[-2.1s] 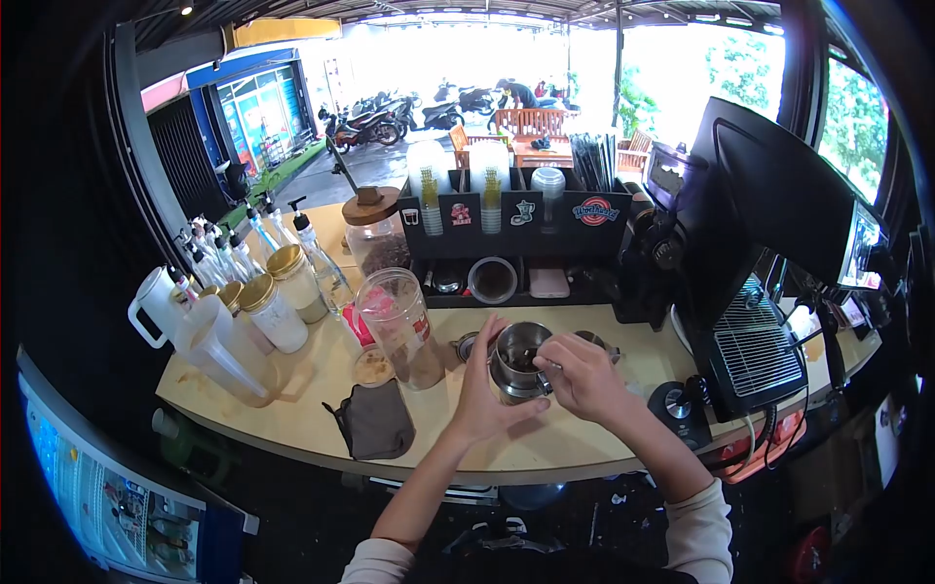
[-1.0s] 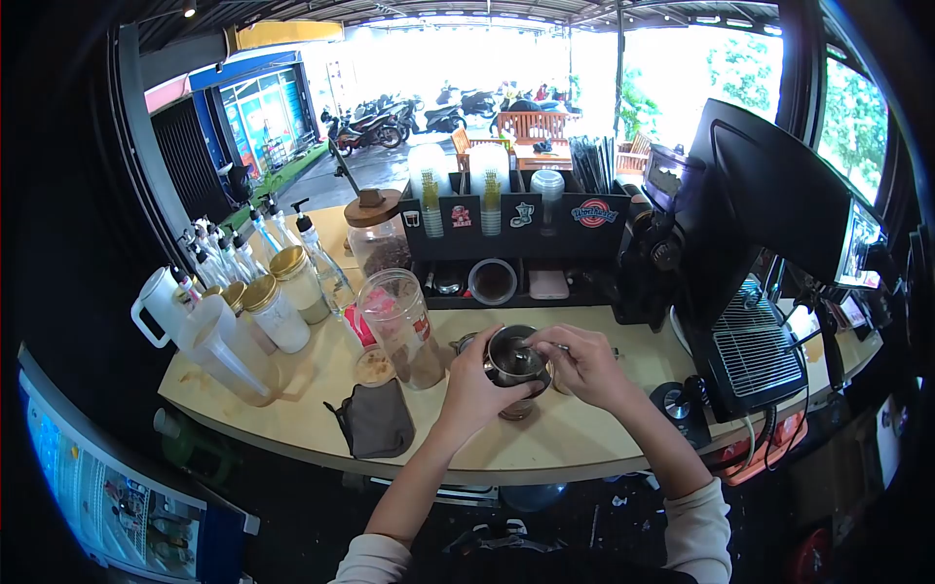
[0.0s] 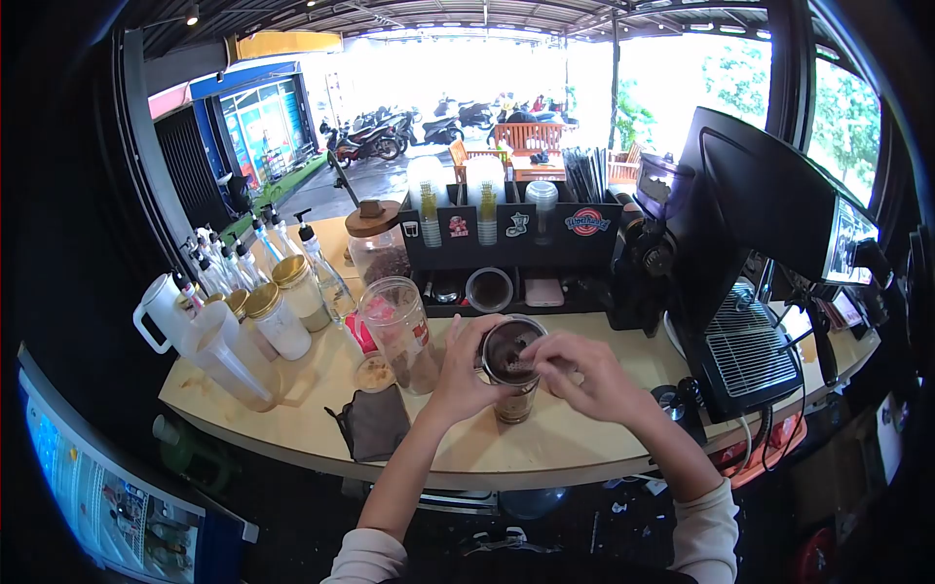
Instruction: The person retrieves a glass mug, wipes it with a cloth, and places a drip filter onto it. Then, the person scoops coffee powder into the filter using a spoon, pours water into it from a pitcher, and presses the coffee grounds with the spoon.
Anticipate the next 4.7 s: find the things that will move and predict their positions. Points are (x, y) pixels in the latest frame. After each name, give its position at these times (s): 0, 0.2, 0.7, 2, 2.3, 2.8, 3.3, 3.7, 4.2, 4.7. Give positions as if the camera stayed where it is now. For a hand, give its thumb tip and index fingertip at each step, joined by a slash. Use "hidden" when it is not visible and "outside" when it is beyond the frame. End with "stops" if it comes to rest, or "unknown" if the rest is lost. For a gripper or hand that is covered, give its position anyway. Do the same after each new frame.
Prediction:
steel drip coffee filter: (514, 353) (516, 355) (513, 360) (513, 353) (513, 348) (515, 338) (513, 341) (518, 343) (519, 351) (531, 367)
metal spoon: (527, 355) (538, 356) (532, 353) (528, 336) (533, 336) (557, 317) (548, 318) (544, 320) (549, 309) (535, 321)
right hand: (540, 370)/(537, 360) (544, 367)/(536, 360) (547, 347)/(539, 342) (529, 328)/(517, 319) (542, 320)/(533, 319) (598, 294)/(582, 298) (579, 297)/(564, 301) (561, 308)/(549, 309) (575, 279)/(564, 282) (533, 294)/(530, 297)

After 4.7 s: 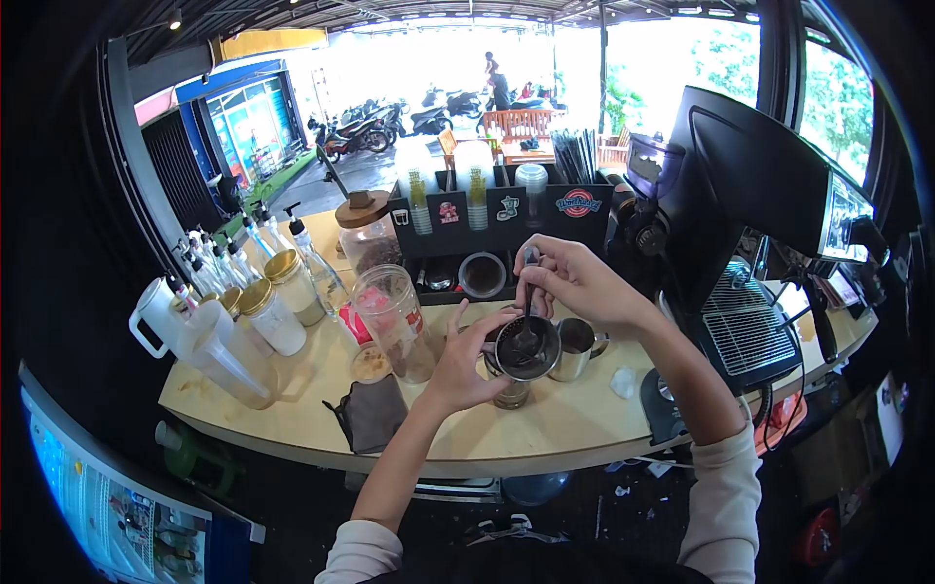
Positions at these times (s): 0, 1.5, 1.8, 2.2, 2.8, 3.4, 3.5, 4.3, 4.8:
metal spoon: (527, 302) (519, 313) (523, 308) (519, 305) (525, 306) (522, 312) (511, 313) (480, 316) (474, 314)
small steel pitcher: (573, 349) (573, 349) (573, 349) (573, 349) (573, 349) (573, 349) (573, 349) (573, 346) (572, 299)
left hand: (514, 376)/(512, 314) (513, 372)/(492, 307) (515, 377)/(504, 313) (515, 375)/(501, 312) (519, 366)/(486, 310) (505, 347)/(480, 293) (508, 334)/(498, 296) (473, 304)/(475, 299) (463, 304)/(468, 306)
right hand: (524, 274)/(522, 278) (532, 290)/(525, 289) (527, 282)/(522, 284) (519, 284)/(514, 286) (534, 281)/(528, 283) (521, 302)/(521, 299) (513, 310)/(513, 303) (598, 340)/(599, 350) (596, 280)/(611, 287)

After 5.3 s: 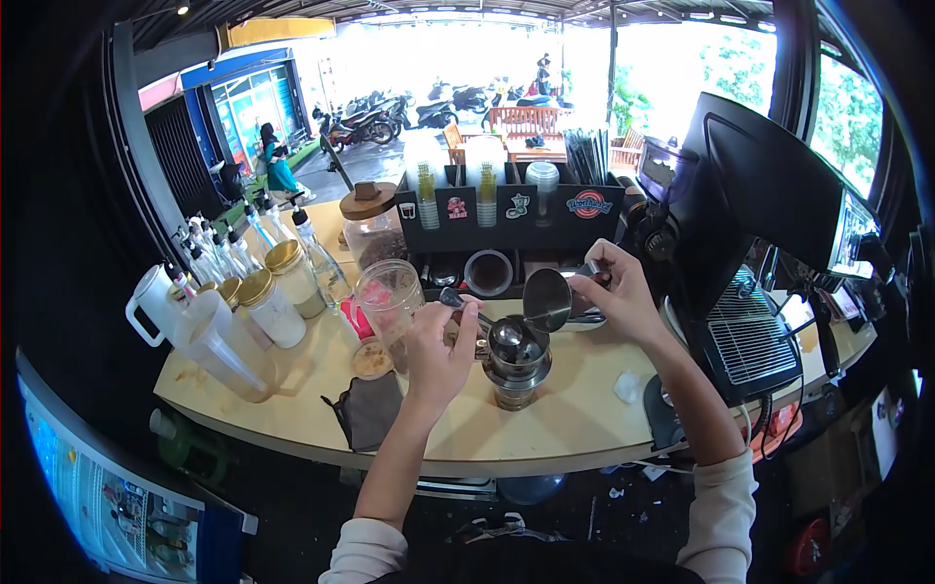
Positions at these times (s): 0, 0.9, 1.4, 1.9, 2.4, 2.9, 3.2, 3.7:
small steel pitcher: (561, 298) (550, 299) (552, 293) (561, 287) (561, 292) (562, 304) (583, 307) (583, 331)
right hand: (570, 280)/(594, 278) (556, 279)/(581, 276) (561, 275)/(582, 271) (570, 267)/(591, 265) (573, 272)/(595, 269) (570, 282)/(593, 277) (591, 284)/(615, 283) (609, 309)/(621, 316)

